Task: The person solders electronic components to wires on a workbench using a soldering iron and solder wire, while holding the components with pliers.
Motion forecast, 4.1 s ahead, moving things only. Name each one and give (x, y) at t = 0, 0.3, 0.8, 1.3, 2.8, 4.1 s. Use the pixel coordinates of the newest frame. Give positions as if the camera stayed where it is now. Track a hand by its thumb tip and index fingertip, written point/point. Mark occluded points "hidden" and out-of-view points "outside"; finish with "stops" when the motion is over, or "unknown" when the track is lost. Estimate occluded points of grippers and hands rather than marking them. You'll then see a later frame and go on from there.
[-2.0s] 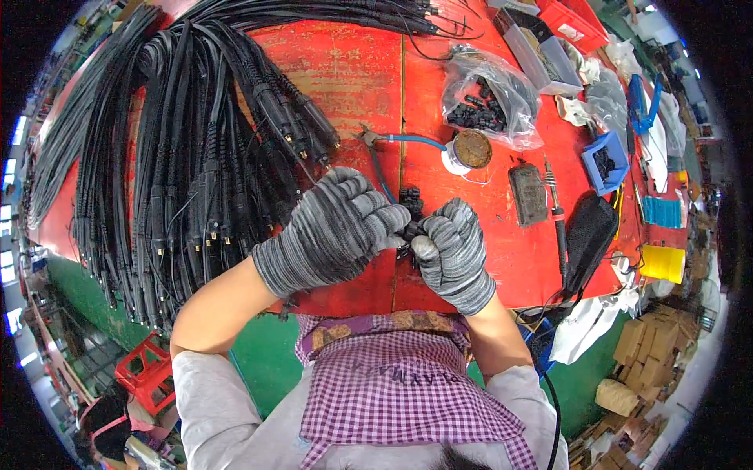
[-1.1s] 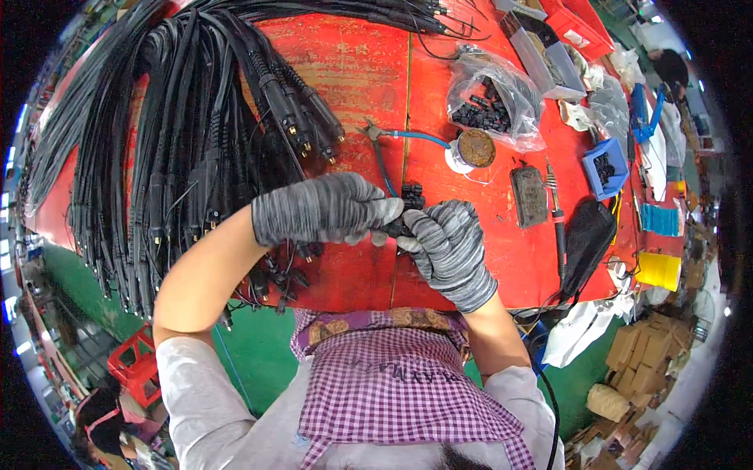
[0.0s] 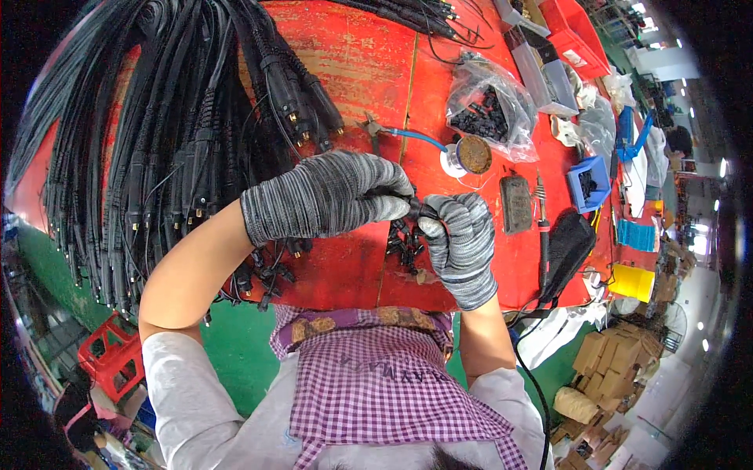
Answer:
thin black lead with connector: (414, 208) (417, 211) (411, 217) (412, 221) (414, 230) (395, 238)
left hand: (400, 212)/(399, 199) (400, 212)/(399, 201) (406, 232)/(411, 201) (395, 231)/(404, 201) (389, 237)/(398, 208) (378, 249)/(375, 229)
right hand: (419, 223)/(431, 202) (417, 225)/(430, 202) (415, 230)/(429, 214) (411, 235)/(426, 223) (405, 246)/(419, 235) (397, 247)/(410, 236)

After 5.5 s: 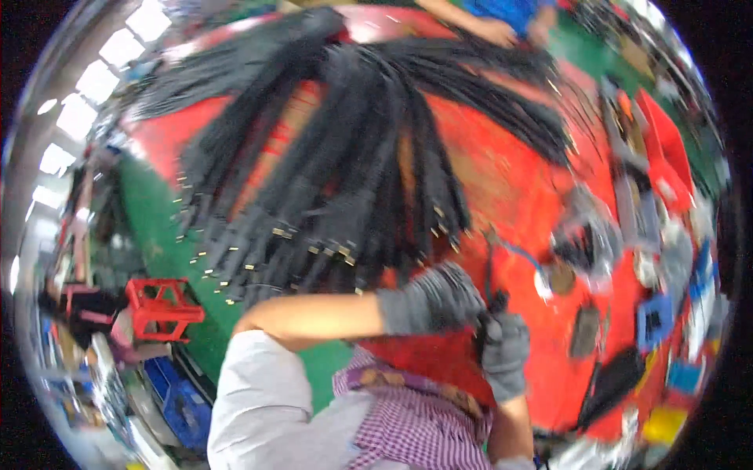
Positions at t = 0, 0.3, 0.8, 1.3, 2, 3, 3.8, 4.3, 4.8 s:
left hand: (471, 307)/(459, 302) (472, 324)/(466, 317) (469, 313)/(464, 306) (458, 296)/(453, 292) (471, 290)/(471, 285) (484, 290)/(482, 283) (462, 312)/(458, 307) (454, 304)/(450, 295) (401, 297)/(420, 298)
right hand: (489, 325)/(492, 324) (491, 322)/(494, 321) (491, 321)/(490, 317) (446, 298)/(443, 292) (452, 291)/(449, 285) (471, 291)/(467, 288) (465, 309)/(467, 310) (493, 310)/(490, 308) (441, 358)/(450, 353)

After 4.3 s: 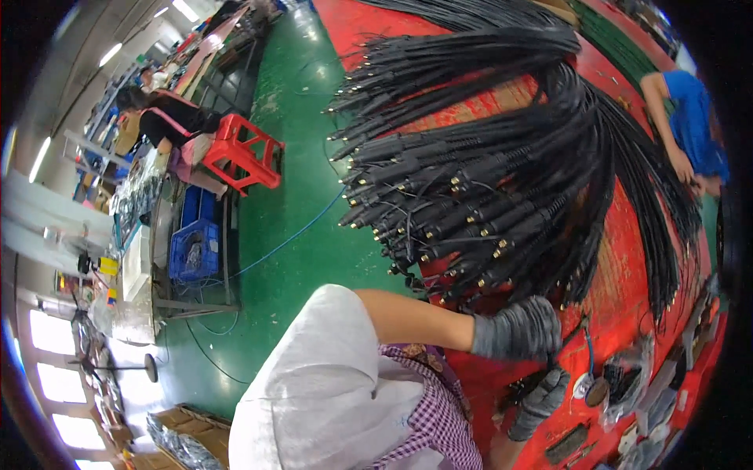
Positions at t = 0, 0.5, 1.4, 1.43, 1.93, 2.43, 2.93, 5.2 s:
black cable with thin bare-ended lead: hidden (645, 316) (645, 316) (645, 316) (645, 316) (645, 316) (645, 316) (616, 321)
left hand: (540, 348)/(543, 338) (521, 314)/(526, 325) (584, 303)/(586, 294) (592, 298)/(593, 290) (561, 274)/(560, 265) (554, 279)/(558, 269) (613, 239)/(621, 235) (580, 283)/(582, 277)
right hand: (555, 373)/(549, 370) (497, 382)/(504, 383) (455, 395)/(463, 396) (455, 394)/(463, 396) (461, 398)/(468, 400) (478, 422)/(480, 425) (478, 415)/(482, 420) (488, 415)/(491, 419)

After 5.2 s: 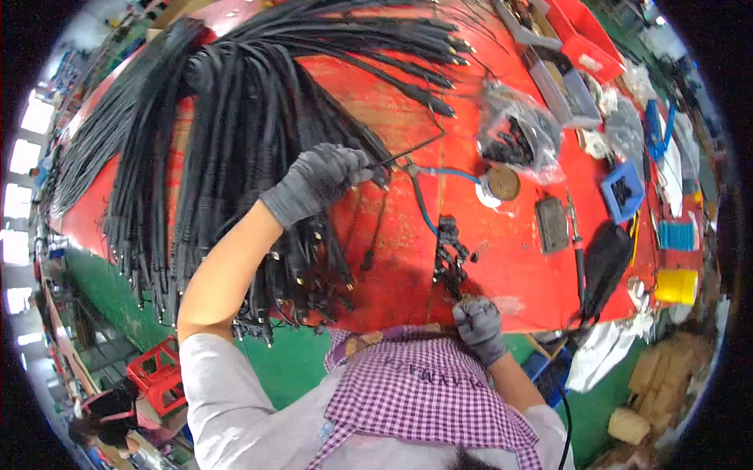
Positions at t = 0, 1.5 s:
black cable with thin bare-ended lead: (412, 149) (420, 202)
left hand: (357, 169)/(353, 163) (389, 200)/(393, 194)
right hand: (457, 312)/(464, 311) (462, 217)/(470, 202)

